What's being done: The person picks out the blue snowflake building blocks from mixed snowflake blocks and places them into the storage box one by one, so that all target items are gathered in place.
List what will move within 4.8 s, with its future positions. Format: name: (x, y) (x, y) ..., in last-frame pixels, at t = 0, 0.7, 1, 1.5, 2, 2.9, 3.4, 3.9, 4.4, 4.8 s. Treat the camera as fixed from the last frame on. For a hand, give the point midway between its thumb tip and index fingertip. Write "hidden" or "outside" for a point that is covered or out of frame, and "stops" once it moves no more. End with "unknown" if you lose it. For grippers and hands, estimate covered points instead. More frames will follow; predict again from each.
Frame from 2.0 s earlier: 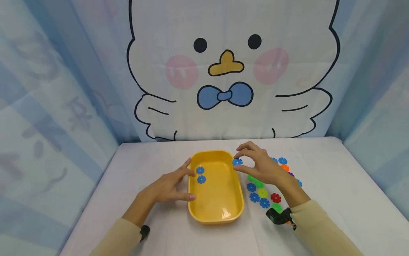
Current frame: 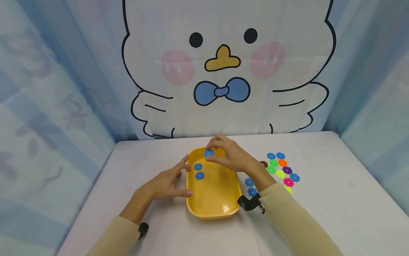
blue snowflake block: (209, 154) (199, 166) (198, 173) (199, 177) (199, 179) stops
right hand: (207, 155) (198, 166) (197, 174) (198, 179) (197, 180) (197, 181) (199, 178) (209, 176) (225, 170) (238, 165)

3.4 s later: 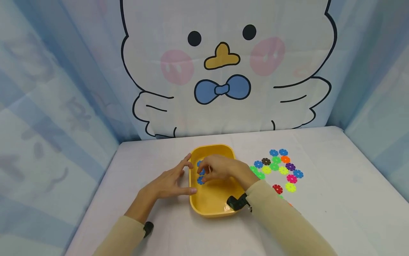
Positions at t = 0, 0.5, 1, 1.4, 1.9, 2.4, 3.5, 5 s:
right hand: (202, 177) (211, 175) (227, 168) (240, 163) (255, 161) (262, 166) (264, 184) (264, 195)

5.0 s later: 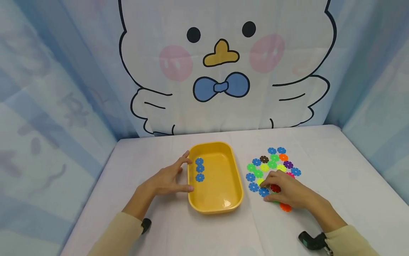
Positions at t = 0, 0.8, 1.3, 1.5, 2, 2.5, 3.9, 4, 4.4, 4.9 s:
blue snowflake block: (264, 192) (267, 192) (269, 192) (266, 190) (264, 176) (258, 174) (227, 167) (224, 166) (216, 161) (208, 158)
right hand: (262, 193) (262, 193) (264, 195) (262, 191) (260, 179) (254, 177) (224, 170) (222, 169) (213, 165) (206, 161)

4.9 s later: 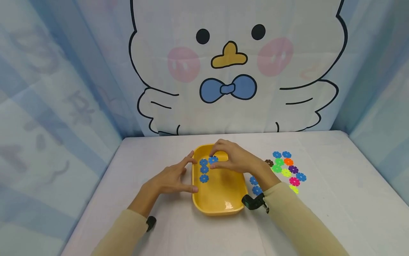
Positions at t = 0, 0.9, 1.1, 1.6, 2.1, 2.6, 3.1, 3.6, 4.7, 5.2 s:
blue snowflake block: (213, 160) (205, 175) (204, 178) (204, 184) (203, 188) stops
right hand: (211, 162) (204, 177) (204, 179) (203, 186) (202, 188) (203, 184) (208, 180) (220, 175) (248, 167) (255, 176)

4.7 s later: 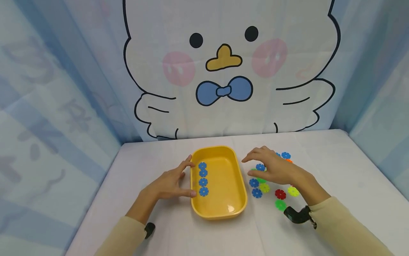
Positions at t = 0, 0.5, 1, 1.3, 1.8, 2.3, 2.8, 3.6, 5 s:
blue snowflake block: (257, 193) (257, 193) (257, 193) (257, 193) (257, 193) (257, 193) (257, 195) (252, 180) (213, 179)
right hand: (246, 168) (253, 178) (254, 185) (253, 190) (255, 193) (255, 194) (253, 197) (250, 182) (210, 181)

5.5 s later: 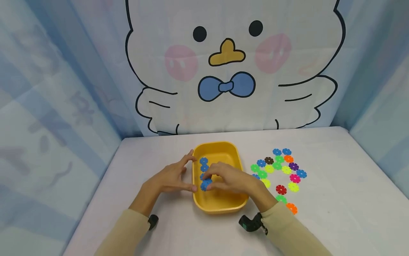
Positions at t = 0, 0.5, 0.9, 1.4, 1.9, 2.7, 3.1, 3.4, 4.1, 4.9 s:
blue snowflake block: (207, 183) (203, 192) (204, 196) (204, 199) (206, 201) stops
right hand: (205, 184) (202, 193) (201, 196) (201, 200) (201, 201) (212, 192) (221, 177) (235, 171) (248, 174) (254, 179)

